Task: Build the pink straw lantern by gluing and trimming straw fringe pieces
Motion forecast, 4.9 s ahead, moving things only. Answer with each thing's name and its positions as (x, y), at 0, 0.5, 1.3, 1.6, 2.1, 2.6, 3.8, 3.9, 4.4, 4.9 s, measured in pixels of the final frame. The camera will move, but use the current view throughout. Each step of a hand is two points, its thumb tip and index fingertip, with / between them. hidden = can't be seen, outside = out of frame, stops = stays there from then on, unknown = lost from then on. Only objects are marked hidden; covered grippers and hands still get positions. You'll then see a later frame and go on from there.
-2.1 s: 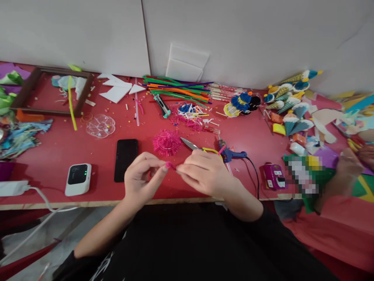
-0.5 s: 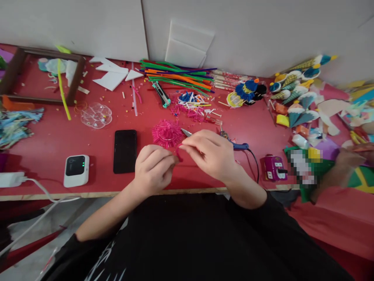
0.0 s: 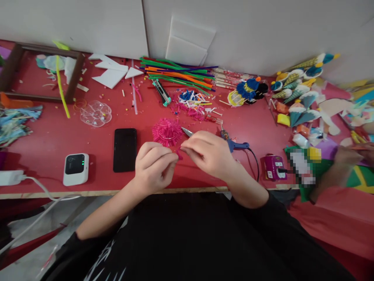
pink pipe cleaner coil: (179, 155) (175, 153) (174, 154) (178, 157) (172, 152) (173, 149) (178, 160) (175, 156) (182, 159) (184, 162)
left hand: (175, 157)/(178, 162) (171, 155)/(172, 159) (170, 156)/(173, 159) (175, 158)/(178, 162) (167, 149)/(169, 151) (170, 153)/(170, 156) (174, 162)/(175, 166) (172, 158)/(171, 161) (177, 162)/(179, 165) (178, 162)/(180, 166)
right hand: (183, 152)/(180, 153) (185, 157)/(185, 163) (181, 156)/(178, 159) (182, 157)/(182, 160) (181, 164)/(178, 164) (187, 152)/(180, 152) (186, 155)/(180, 155) (185, 158)/(179, 158) (189, 152)/(182, 155) (188, 159)/(185, 160)

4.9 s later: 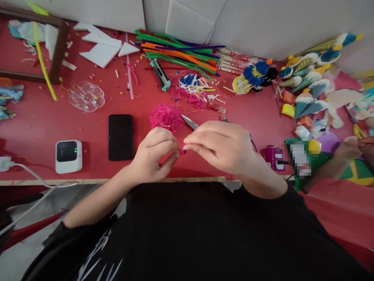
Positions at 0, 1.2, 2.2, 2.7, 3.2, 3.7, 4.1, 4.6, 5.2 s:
pink pipe cleaner coil: (182, 151) (169, 144) (174, 145) (173, 142) (171, 144) (180, 150) (184, 162) (175, 146) (185, 164)
left hand: (176, 151)/(178, 155) (173, 148)/(167, 152) (176, 149)/(173, 152) (176, 145)/(172, 146) (173, 147)/(168, 149) (180, 153)/(175, 158) (182, 163)/(178, 169) (177, 149)/(172, 154) (181, 165)/(180, 168)
right hand: (187, 147)/(183, 149) (187, 147)/(179, 147) (183, 146)/(180, 148) (182, 156)/(180, 147) (185, 167)/(177, 171) (185, 173)/(178, 176) (180, 148)/(184, 149) (179, 161)/(180, 165) (176, 161)/(181, 159)

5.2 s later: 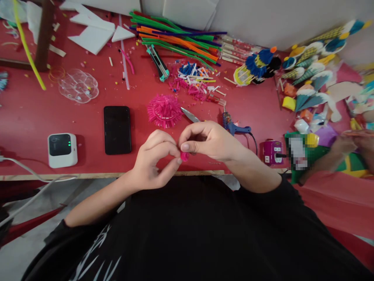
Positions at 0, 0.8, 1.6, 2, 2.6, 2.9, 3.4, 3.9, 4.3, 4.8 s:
pink pipe cleaner coil: (184, 156) (179, 146) (183, 149) (182, 154) (184, 157) (186, 156) (183, 163) (182, 156) (184, 157) (183, 145)
left hand: (180, 158)/(179, 161) (178, 149)/(180, 149) (184, 153)/(180, 142) (185, 157)/(177, 151) (189, 157)/(182, 153) (189, 159)/(183, 155) (191, 160)/(184, 160) (185, 155)/(180, 155) (191, 160)/(181, 157) (187, 145)/(176, 136)
right hand: (175, 153)/(180, 151) (179, 150)/(177, 148) (184, 158)/(183, 154) (185, 162)/(184, 160) (190, 161)/(185, 168) (190, 159)/(188, 162) (187, 164)/(187, 168) (185, 157)/(189, 164) (188, 156)/(185, 161) (186, 147)/(180, 148)

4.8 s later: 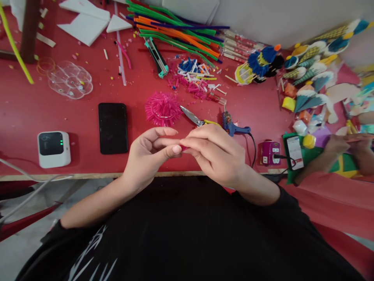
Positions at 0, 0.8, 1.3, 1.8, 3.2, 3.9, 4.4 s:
pink pipe cleaner coil: (182, 148) (178, 144) (181, 145) (181, 147) (181, 117) (163, 96) (164, 97)
left hand: (187, 148)/(175, 137) (185, 153)/(168, 135) (184, 149)/(180, 135) (181, 148)/(182, 146) (161, 122)/(161, 117) (156, 104)/(158, 94) (163, 98)/(163, 94)
right hand: (186, 150)/(179, 151) (182, 159)/(179, 144) (183, 146)/(184, 143) (183, 151)/(186, 148) (178, 122)/(175, 115) (167, 102)/(162, 97) (170, 101)/(164, 99)

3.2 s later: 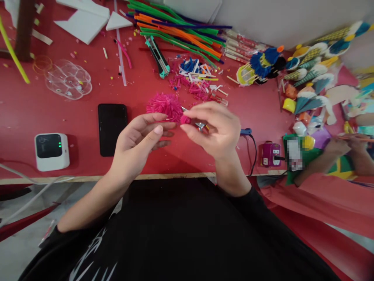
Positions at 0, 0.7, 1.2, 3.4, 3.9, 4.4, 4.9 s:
pink pipe cleaner coil: (185, 120) (166, 98) (167, 99) (177, 129) (176, 131) (177, 130) (176, 127)
blue hot glue gun: (243, 132) (243, 132) (243, 132) (240, 150) (231, 150) stops
left hand: (164, 126)/(164, 120) (159, 106)/(161, 96) (165, 100)/(166, 96) (182, 135)/(173, 127) (182, 141)/(173, 127) (183, 141)/(178, 127) (182, 135)/(175, 121)
right hand: (181, 125)/(179, 118) (170, 104)/(165, 99) (173, 103)/(167, 101) (222, 155)/(219, 153) (214, 151)/(216, 153) stops

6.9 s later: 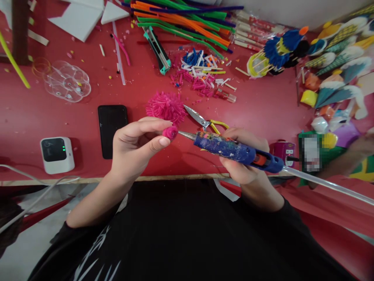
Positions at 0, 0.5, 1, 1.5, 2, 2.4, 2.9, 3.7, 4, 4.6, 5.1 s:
pink pipe cleaner coil: (170, 133) (168, 135) (168, 129) (166, 98) (173, 103) (173, 104) (160, 96) (161, 99) stops
blue hot glue gun: (233, 150) (250, 131) (249, 126) stops
left hand: (174, 142)/(166, 128) (173, 142)/(165, 131) (169, 133)/(162, 123) (161, 101)/(170, 96) (166, 101)/(177, 107) (164, 100)/(175, 105) (157, 108)/(160, 80) (172, 125)/(159, 99) stops
right hand: (219, 153)/(221, 153) (235, 137)/(235, 131) (264, 131)/(259, 116) (249, 125)/(241, 111) (248, 126)/(242, 113) (225, 111)/(215, 103) (173, 102)/(160, 107) (171, 105)/(160, 109) (166, 102)/(166, 110) stops

